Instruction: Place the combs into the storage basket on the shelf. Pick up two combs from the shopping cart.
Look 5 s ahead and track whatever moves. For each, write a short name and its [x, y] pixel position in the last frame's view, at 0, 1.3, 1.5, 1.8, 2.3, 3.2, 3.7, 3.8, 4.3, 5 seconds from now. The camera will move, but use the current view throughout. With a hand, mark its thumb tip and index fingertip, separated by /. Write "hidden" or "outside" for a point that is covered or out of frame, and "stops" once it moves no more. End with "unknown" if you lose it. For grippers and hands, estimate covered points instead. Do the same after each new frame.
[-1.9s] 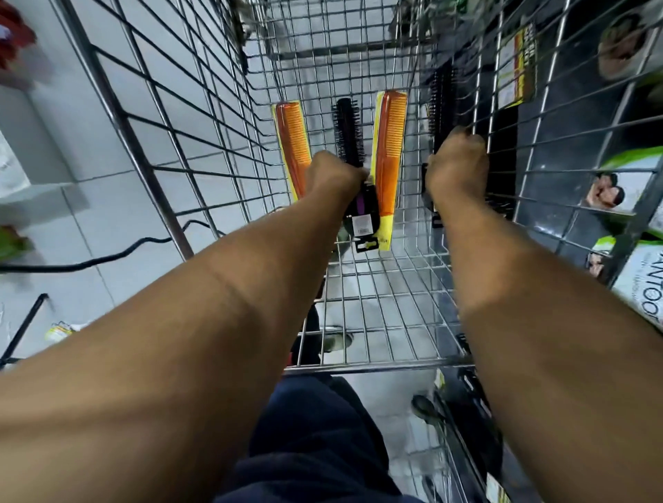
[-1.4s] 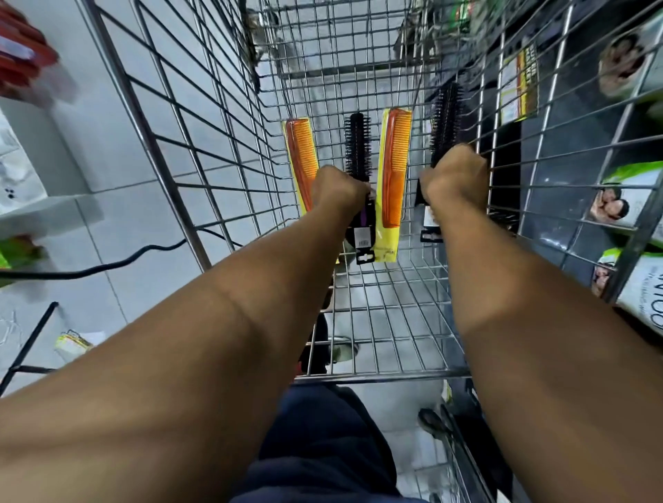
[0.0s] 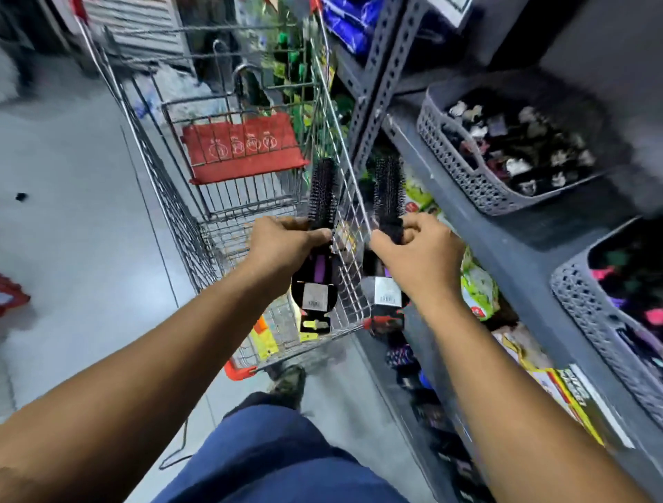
black round hairbrush with purple handle: [319, 246] outside outside outside outside outside stops
black round hairbrush with purple handle: [387, 244] outside outside outside outside hidden hidden hidden hidden hidden
orange comb in yellow pack: [260, 330] [260, 330] [260, 330] [260, 330] [260, 330] [260, 330] [260, 330] [260, 330] [260, 330] [251, 318]
orange comb in yellow pack: [302, 319] [302, 319] [302, 319] [302, 319] [302, 319] [302, 319] [302, 319] [302, 319] [302, 319] [302, 301]
left hand: [336, 237]/[330, 231] outside outside outside outside [626, 193]/[626, 143] [280, 170]/[267, 137] [261, 184]/[248, 168] [258, 294]/[252, 295] [251, 310]/[248, 313]
right hand: [384, 234]/[399, 238] outside outside outside outside outside [376, 207]/[398, 173] [345, 217]/[361, 192] [308, 282]/[313, 278] [297, 297]/[307, 292]

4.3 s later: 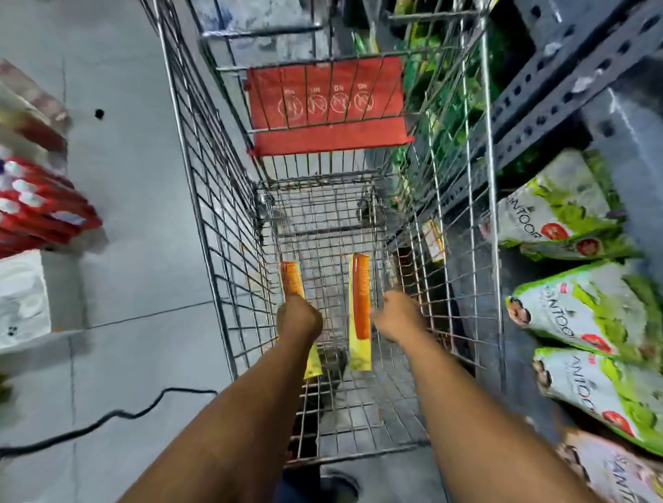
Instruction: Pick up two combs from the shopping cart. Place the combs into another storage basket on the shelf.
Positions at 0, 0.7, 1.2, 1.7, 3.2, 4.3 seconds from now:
orange comb in yellow pack: [300, 318] [299, 315] [313, 298] [334, 294] hidden hidden
orange comb in yellow pack: [359, 311] [359, 307] [378, 306] [416, 317] hidden hidden
left hand: [309, 312]/[301, 307] [298, 319]/[294, 320] [313, 304]/[320, 304] [328, 305]/[336, 312] unknown
right hand: [375, 311]/[382, 304] [355, 314]/[369, 310] [374, 296]/[373, 310] [422, 303]/[412, 327] unknown

